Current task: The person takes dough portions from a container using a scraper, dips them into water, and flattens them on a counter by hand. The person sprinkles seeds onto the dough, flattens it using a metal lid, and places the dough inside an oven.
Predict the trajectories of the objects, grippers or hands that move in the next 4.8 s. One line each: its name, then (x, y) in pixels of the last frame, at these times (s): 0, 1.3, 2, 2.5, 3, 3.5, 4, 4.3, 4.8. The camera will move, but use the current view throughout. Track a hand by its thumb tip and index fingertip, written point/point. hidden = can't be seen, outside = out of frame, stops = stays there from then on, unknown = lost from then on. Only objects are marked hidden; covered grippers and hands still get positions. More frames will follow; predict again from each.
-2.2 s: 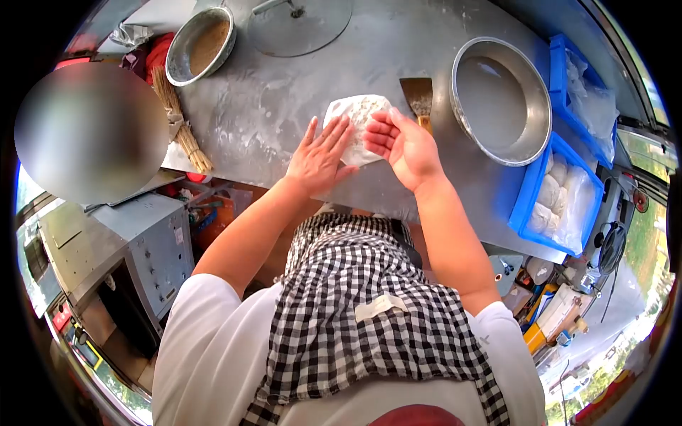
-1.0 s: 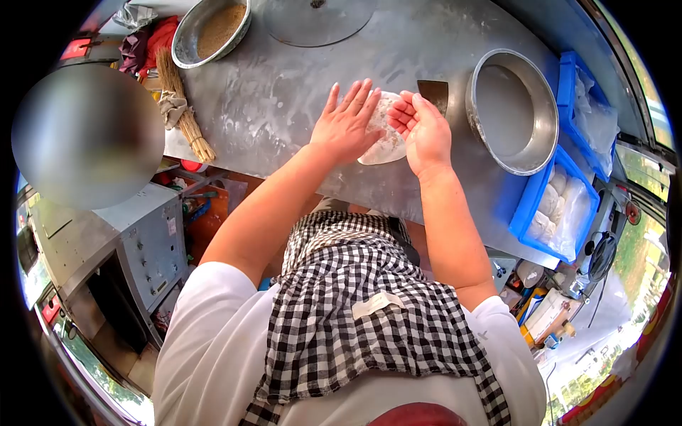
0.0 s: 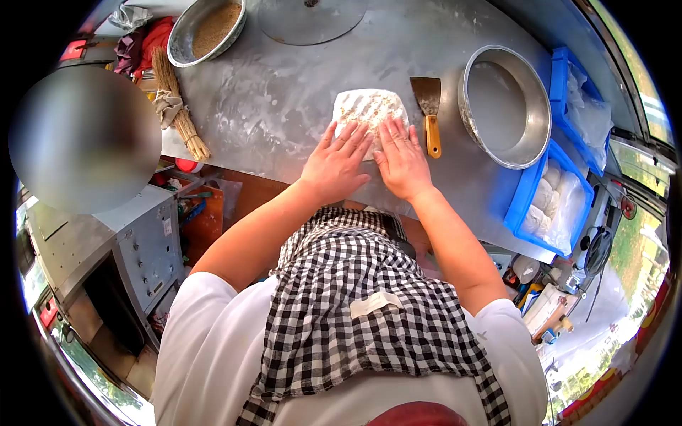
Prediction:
round metal lid with handle: (312, 11) (312, 11) (312, 11) (312, 11) (318, 10) (351, 57) (371, 120) stops
left hand: (366, 177)/(371, 135) (298, 150)/(287, 124) (172, 116)/(157, 114) (252, 33)/(242, 20) outside (351, 40)/(334, 36) (383, 118)/(372, 111) (358, 94)/(350, 88) (355, 98)/(353, 72)
right hand: (377, 153)/(382, 125) (397, 113)/(396, 106) (416, 136)/(422, 117) (409, 139)/(419, 121) (425, 169)/(435, 155) (444, 154)/(449, 139) (438, 159)/(443, 145) (430, 160)/(436, 144) (384, 103)/(397, 77)

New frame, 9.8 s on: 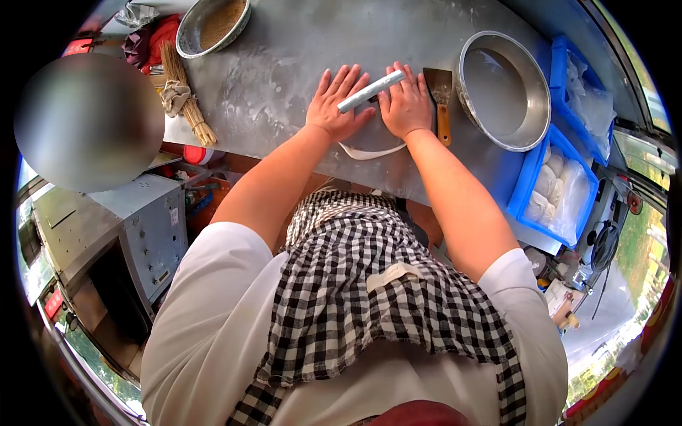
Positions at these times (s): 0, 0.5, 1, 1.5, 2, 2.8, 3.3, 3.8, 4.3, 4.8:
flattened seeded dough: hidden hidden hidden (371, 107) (370, 105) (358, 102) (307, 111) (282, 181) (186, 255) (150, 318)
round metal lid with handle: (372, 103) (372, 102) (361, 96) (307, 14) (309, 19) (301, 19) stops
left hand: (370, 110)/(366, 74) (327, 80)/(325, 66) (370, 92)/(360, 87) (312, 1)/outside (300, 8)/(287, 2) (330, 95)/(326, 77) (315, 109)/(329, 104) (269, 170)/(288, 146) (171, 248)/(166, 225) (141, 328)/(131, 319)
right hand: (381, 93)/(390, 69) (382, 93)/(390, 70) (408, 97)/(418, 77) (418, 114)/(426, 101) (405, 111)/(416, 109) (393, 102)/(395, 107) (296, 146)/(308, 144) (284, 241)/(288, 227) (233, 300)/(222, 287) (193, 304)/(191, 295)

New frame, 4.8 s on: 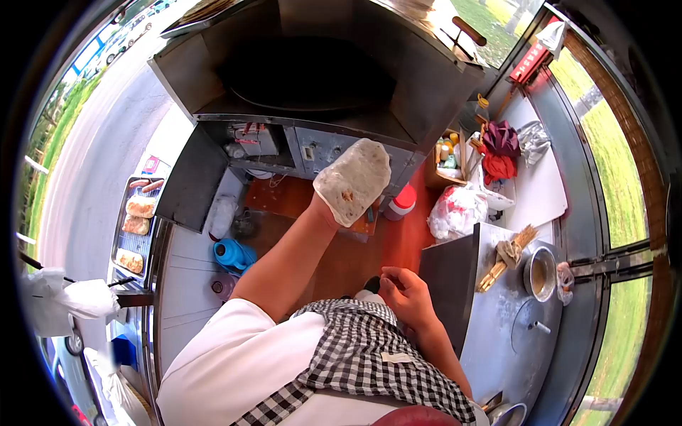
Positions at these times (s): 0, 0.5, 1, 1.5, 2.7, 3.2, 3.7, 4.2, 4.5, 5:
flattened seeded dough: (353, 181) (295, 83) (292, 90) (304, 91) (315, 87) (325, 92) (331, 91) (335, 89) (336, 83) (340, 76)
left hand: (348, 159)/(371, 149) (288, 63)/(299, 55) (311, 87)/(313, 75) (315, 87)/(306, 70) (309, 93)/(298, 77) (322, 85)/(311, 69) (349, 82)/(343, 64) (360, 88)/(360, 70) (360, 84)/(365, 74) (346, 108)/(357, 91)
right hand: (383, 282)/(384, 272) (376, 175)/(374, 168) (337, 152)/(339, 148) (323, 146)/(326, 143) (332, 150)/(335, 147) (334, 152)/(338, 148) (330, 153)/(335, 148) (333, 153)/(337, 150) (337, 152)/(340, 148) (340, 155)/(342, 152)

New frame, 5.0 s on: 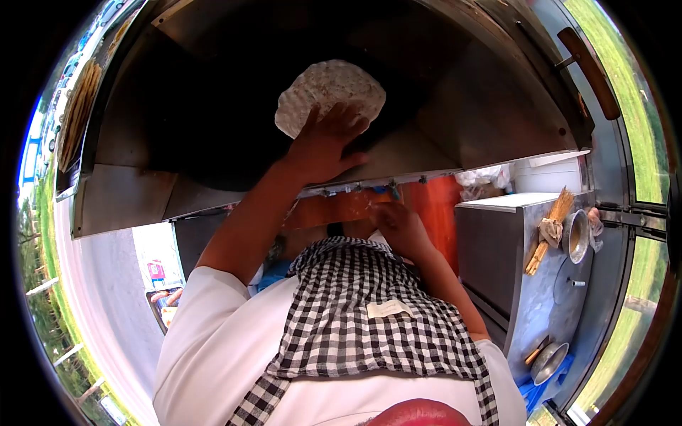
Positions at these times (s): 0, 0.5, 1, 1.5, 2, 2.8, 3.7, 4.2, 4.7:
flattened seeded dough: (330, 101) (336, 95) (344, 90) (348, 86) (356, 82) (352, 78) (359, 74) (362, 71) (353, 54)
left hand: (363, 155)/(366, 118) (373, 136)/(365, 100) (381, 154)/(374, 110) (353, 119)/(336, 84) (339, 89)/(317, 62) (372, 135)/(368, 95) (361, 94)/(342, 64) (359, 93)/(344, 60) (348, 112)/(334, 80)
right hand: (376, 218)/(374, 209) (379, 221)/(378, 211) (377, 225)/(376, 215) (377, 227)/(379, 217) (381, 224)/(382, 214) (378, 221)/(380, 210) (383, 223)/(387, 215) (382, 220)/(382, 210) (375, 218)/(377, 208)

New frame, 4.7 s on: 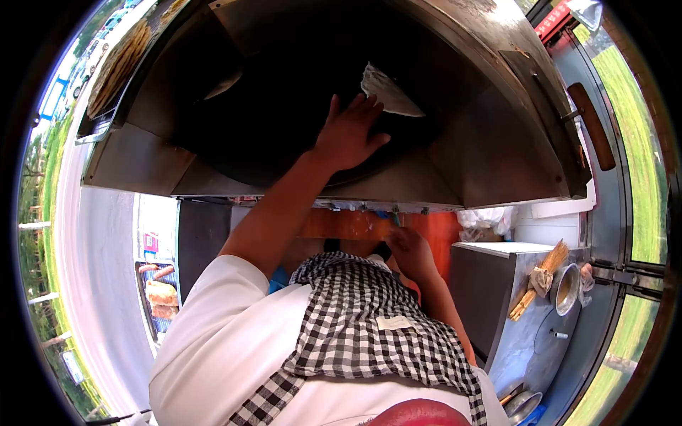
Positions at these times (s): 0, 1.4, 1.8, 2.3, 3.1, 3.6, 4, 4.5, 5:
left hand: (386, 137)/(378, 104) (347, 221)/(350, 195) (414, 273)/(429, 256) (475, 356)/(493, 349) (491, 391)/(504, 388) (488, 416)/(498, 412) (500, 408)/(508, 403) (511, 390)/(519, 383) (503, 403)/(510, 395)
right hand: (388, 240)/(390, 231) (417, 282)/(420, 275) (455, 334)/(457, 326) (477, 393)/(476, 388) outside outside outside (499, 412)/(502, 409) (498, 399)/(501, 396)

